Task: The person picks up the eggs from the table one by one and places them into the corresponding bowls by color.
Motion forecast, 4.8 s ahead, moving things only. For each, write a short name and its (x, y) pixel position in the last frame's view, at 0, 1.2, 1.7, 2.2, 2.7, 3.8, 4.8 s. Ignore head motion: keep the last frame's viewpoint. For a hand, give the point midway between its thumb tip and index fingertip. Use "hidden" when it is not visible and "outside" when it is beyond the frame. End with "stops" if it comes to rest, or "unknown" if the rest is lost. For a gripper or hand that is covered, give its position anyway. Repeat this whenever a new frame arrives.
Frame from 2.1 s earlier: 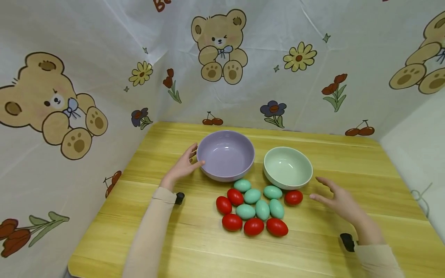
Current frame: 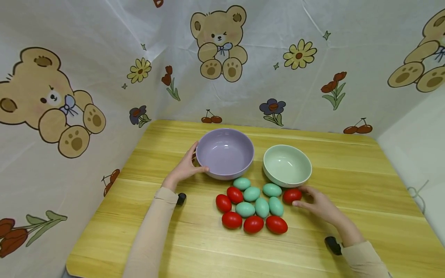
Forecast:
red egg: (292, 196) (296, 201) (293, 201) (284, 173) (256, 154) (221, 157) (222, 161)
right hand: (299, 196) (298, 203) (297, 204) (288, 175) (259, 156) (223, 159) (224, 163)

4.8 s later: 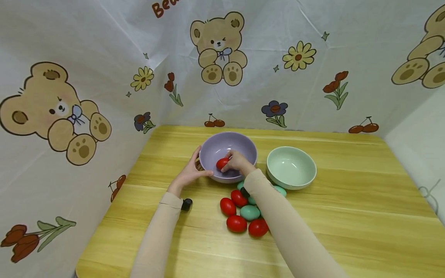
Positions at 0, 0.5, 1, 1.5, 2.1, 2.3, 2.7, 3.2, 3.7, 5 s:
red egg: (279, 228) (279, 228) (279, 228) (279, 228) (279, 228) (279, 228) (279, 228) (279, 228) (279, 228) (278, 236)
right hand: (227, 166) (227, 162) (225, 148) (226, 143) (231, 162) (239, 171) (256, 192) (271, 211) (281, 221) (278, 237)

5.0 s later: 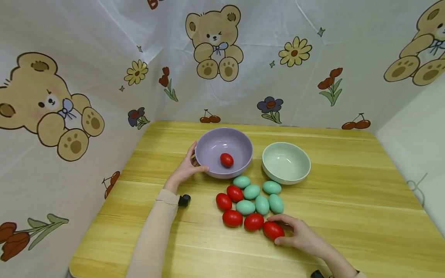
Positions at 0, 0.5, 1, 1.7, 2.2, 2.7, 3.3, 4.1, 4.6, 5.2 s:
red egg: (273, 231) (273, 232) (274, 231) (268, 216) (263, 186) (254, 165) (236, 150) (229, 144) (229, 148) (226, 155)
right hand: (274, 231) (274, 233) (274, 231) (270, 215) (266, 185) (256, 163) (238, 148) (232, 142) (231, 147) (228, 155)

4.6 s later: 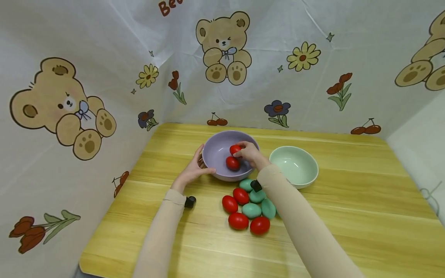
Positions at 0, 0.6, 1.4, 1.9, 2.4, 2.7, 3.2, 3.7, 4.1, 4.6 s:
right hand: (238, 150) (235, 158) (233, 150) (230, 144) (229, 145) (230, 152) (237, 170) (247, 193) (260, 210) (263, 222)

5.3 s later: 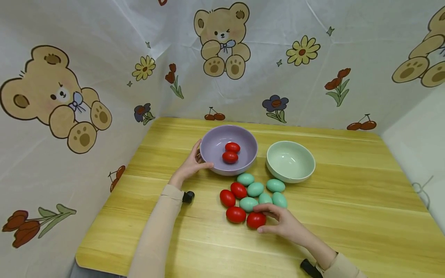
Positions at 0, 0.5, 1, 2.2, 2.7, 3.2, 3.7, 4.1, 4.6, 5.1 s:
red egg: (256, 220) (253, 224) (253, 227) (257, 224) (258, 189) (253, 158) (238, 152) (227, 155) (224, 157) (222, 160)
right hand: (259, 220) (256, 224) (254, 228) (257, 223) (260, 188) (254, 157) (239, 150) (229, 153) (226, 156) (223, 160)

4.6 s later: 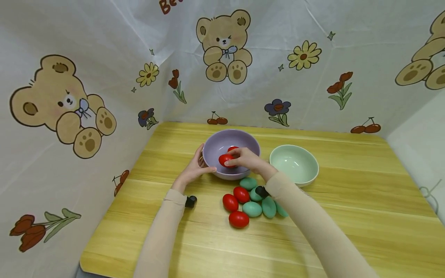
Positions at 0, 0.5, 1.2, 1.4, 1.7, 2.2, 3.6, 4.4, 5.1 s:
right hand: (228, 160) (225, 163) (226, 169) (227, 169) (226, 170) (226, 168) (235, 154) (238, 179) (237, 207)

